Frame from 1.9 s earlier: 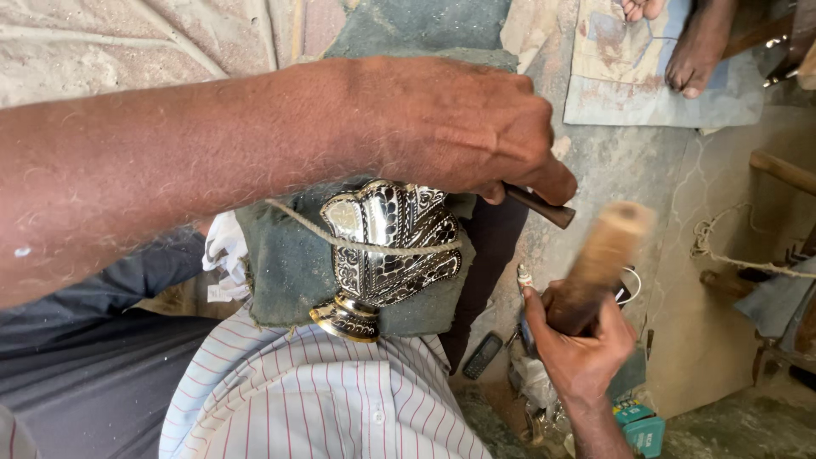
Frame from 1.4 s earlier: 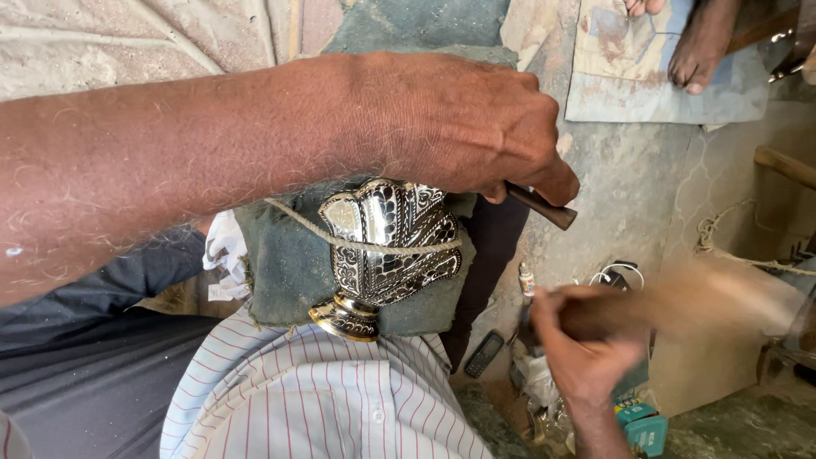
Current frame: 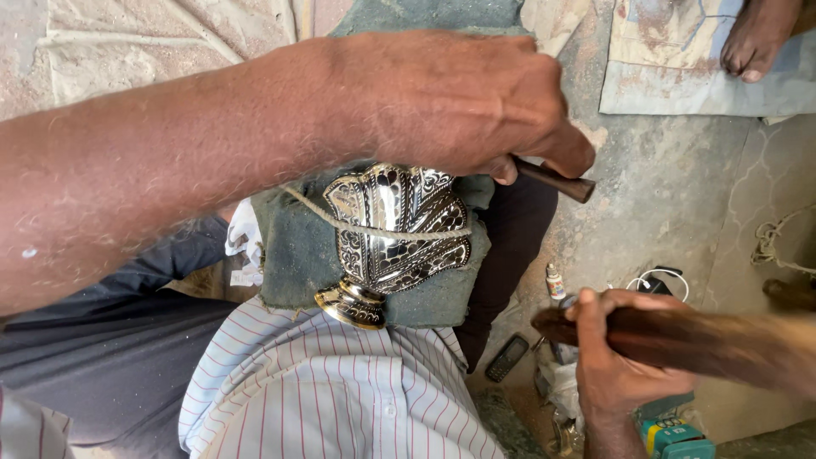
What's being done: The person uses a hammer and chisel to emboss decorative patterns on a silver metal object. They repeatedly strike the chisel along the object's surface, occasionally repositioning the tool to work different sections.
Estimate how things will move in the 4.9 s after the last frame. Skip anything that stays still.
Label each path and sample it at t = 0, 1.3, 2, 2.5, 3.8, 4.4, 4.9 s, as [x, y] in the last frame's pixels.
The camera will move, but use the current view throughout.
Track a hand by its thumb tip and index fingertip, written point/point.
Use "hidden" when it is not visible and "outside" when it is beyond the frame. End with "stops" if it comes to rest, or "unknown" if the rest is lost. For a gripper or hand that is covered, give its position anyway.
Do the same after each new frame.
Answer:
dark metal chisel: [542, 175] [494, 148] [495, 146] [492, 149] [487, 144] [489, 150] [492, 151]
wooden mallet stick: [689, 342] [713, 165] [688, 175] [757, 224] [756, 270] [796, 260] [800, 300]
left hand: [510, 183]/[570, 159] [489, 185]/[512, 118] [479, 187]/[514, 120] [481, 186]/[527, 123] [464, 174]/[512, 121] [468, 180]/[526, 133] [470, 179]/[536, 135]
right hand: [607, 291]/[655, 285] [698, 256]/[723, 240] [770, 227]/[780, 200] [755, 229]/[761, 212] [662, 231]/[700, 212] [664, 261]/[691, 226] [680, 246]/[722, 238]

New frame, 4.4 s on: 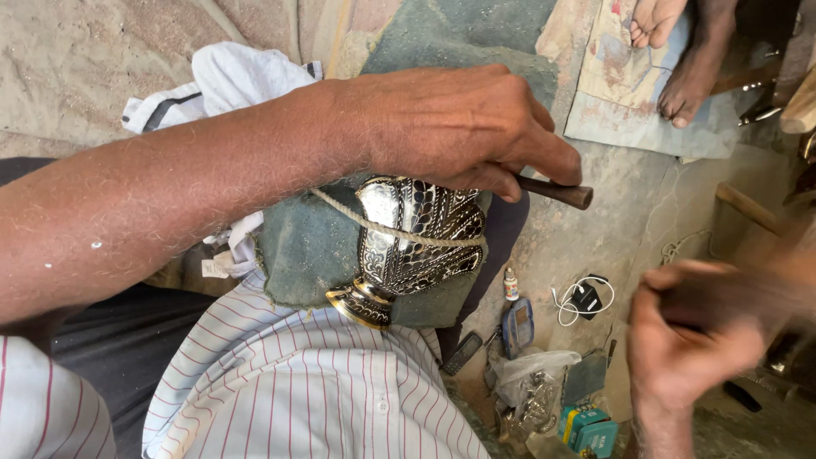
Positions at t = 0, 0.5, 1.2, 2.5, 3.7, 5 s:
dark metal chisel: [538, 187] [540, 189] [550, 161] [506, 177] [569, 193] [574, 179]
wooden mallet stick: [746, 296] [747, 326] [693, 233] [702, 143] [633, 176] [699, 176]
left hand: [514, 211]/[574, 179] [516, 210]/[582, 182] [542, 194]/[559, 140] [525, 197]/[520, 171] [555, 218]/[584, 175] [560, 204]/[597, 157]
right hand: [644, 286]/[673, 262] [659, 276]/[695, 274] [592, 275]/[620, 253] [720, 236]/[755, 217] [611, 257]/[654, 244] [634, 244]/[682, 230]

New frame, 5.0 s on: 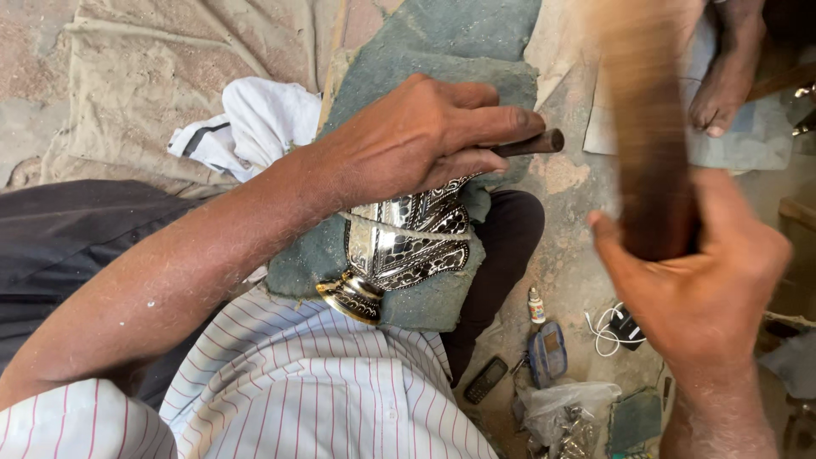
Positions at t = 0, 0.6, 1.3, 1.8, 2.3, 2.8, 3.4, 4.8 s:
dark metal chisel: [518, 147] [513, 143] [512, 139] [504, 142] [448, 102] [453, 95] [460, 93] [471, 97]
wooden mallet stick: [648, 134] [731, 192] [661, 118] [603, 116] [744, 196] [697, 29] [687, 33] [635, 68]
left hand: [507, 173]/[539, 123] [505, 168]/[536, 114] [501, 169]/[532, 117] [498, 169]/[519, 121] [473, 135]/[433, 115] [472, 132]/[439, 111] [476, 132]/[450, 108] [482, 128]/[465, 77]
right hand: [595, 214]/[637, 192] [613, 198]/[661, 185] [605, 191]/[653, 173] [584, 226]/[638, 192] [692, 179]/[725, 176] [714, 155]/[752, 148] [682, 113]/[719, 98] [639, 84]/[676, 52]

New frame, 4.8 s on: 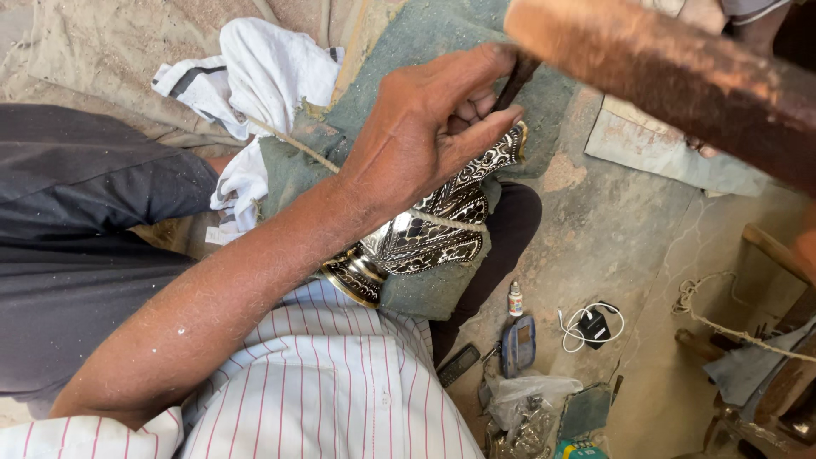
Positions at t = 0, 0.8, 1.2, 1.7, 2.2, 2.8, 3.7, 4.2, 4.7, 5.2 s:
dark metal chisel: [513, 84] [517, 75] [503, 78] [524, 86] [522, 80] [528, 83] [511, 96] [543, 88] [574, 152] [565, 147]
wooden mallet stick: [682, 79] [762, 70] [805, 66] [735, 72] outside [776, 85] [695, 78] [556, 226] [725, 224] [777, 178]
left hand: [516, 120]/[512, 61] [527, 122]/[523, 63] [535, 115]/[487, 96] [535, 118]/[493, 104] [537, 122]/[495, 108] [539, 119]/[500, 109] [521, 121]/[507, 89] [537, 138]/[535, 104] [545, 185]/[597, 125] [546, 177]/[591, 116]
right hand: [682, 96]/[729, 69] [730, 174]/[782, 153] [729, 179]/[781, 156] [751, 208]/[808, 188] [687, 98]/[739, 52] [679, 101]/[734, 52] [654, 107]/[705, 56] [510, 253]/[530, 234] [608, 280]/[655, 255] [705, 262]/[741, 245]

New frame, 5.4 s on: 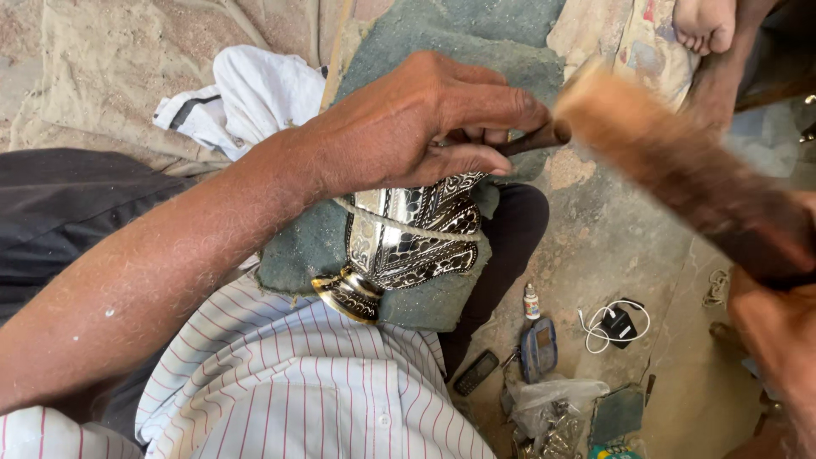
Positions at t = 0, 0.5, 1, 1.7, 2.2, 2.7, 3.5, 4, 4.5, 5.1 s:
dark metal chisel: [525, 142] [544, 141] [550, 145] [458, 93] [464, 124] [468, 100] [388, 268] [396, 244] [348, 253] [341, 246]
wooden mallet stick: [689, 179] [794, 261] [699, 184] [796, 36] [664, 100] [707, 21] hidden hidden hidden hidden
engraved silver metal vase: [408, 229] [408, 229] [408, 229] [408, 229] [408, 229] [408, 229] [408, 229] [456, 241] [447, 241] [444, 233]
thin rope loop: [393, 224] [393, 224] [393, 224] [393, 224] [393, 224] [393, 224] [393, 224] [453, 268] [417, 257] [417, 257]
left hand: [512, 178]/[539, 122] [521, 172]/[562, 112] [515, 179]/[562, 126] [484, 133]/[444, 125] [484, 143]/[461, 119] [488, 139]/[455, 126] [386, 290]/[375, 274] [410, 253]/[408, 227] [362, 258]/[373, 246] [358, 258]/[352, 233]
right hand: [738, 247]/[746, 246] [733, 255]/[763, 247] [714, 253]/[733, 250] [702, 73]/[730, 40] [682, 45]/outside [724, 98]/[760, 31] [500, 305]/[520, 282] [466, 276]/[493, 271] [500, 291]/[525, 255] [522, 276]/[544, 244]

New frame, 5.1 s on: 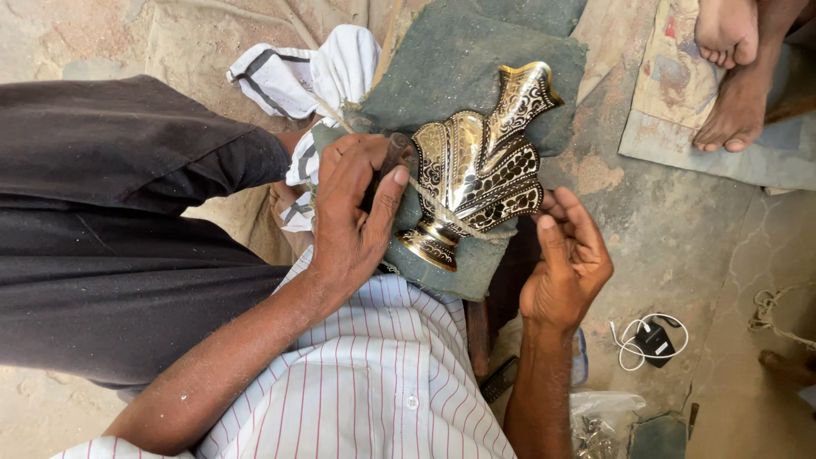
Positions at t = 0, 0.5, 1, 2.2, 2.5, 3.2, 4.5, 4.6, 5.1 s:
dark metal chisel: [389, 161] [410, 93] [477, 36] [527, 55] [530, 48] [529, 45] [515, 46] [516, 49] [525, 66]
wooden mallet stick: hidden hidden [654, 233] [773, 56] [764, 136] [746, 96] [778, 95] [750, 40] [733, 187]
left hand: [402, 172]/[398, 152] [422, 131]/[425, 95] [477, 79]/[479, 30] [514, 90]/[542, 22] [518, 85]/[547, 17] [516, 83]/[543, 12] [510, 81]/[533, 8] [504, 89]/[524, 19] [505, 104]/[535, 41]
right hand: [546, 220]/[566, 192] [479, 262]/[484, 237] [632, 242]/[663, 188] [725, 140]/[734, 107] [740, 126]/[781, 75] [712, 152]/[709, 111] [720, 126]/[733, 111] [723, 129]/[739, 118] [723, 129]/[742, 115]

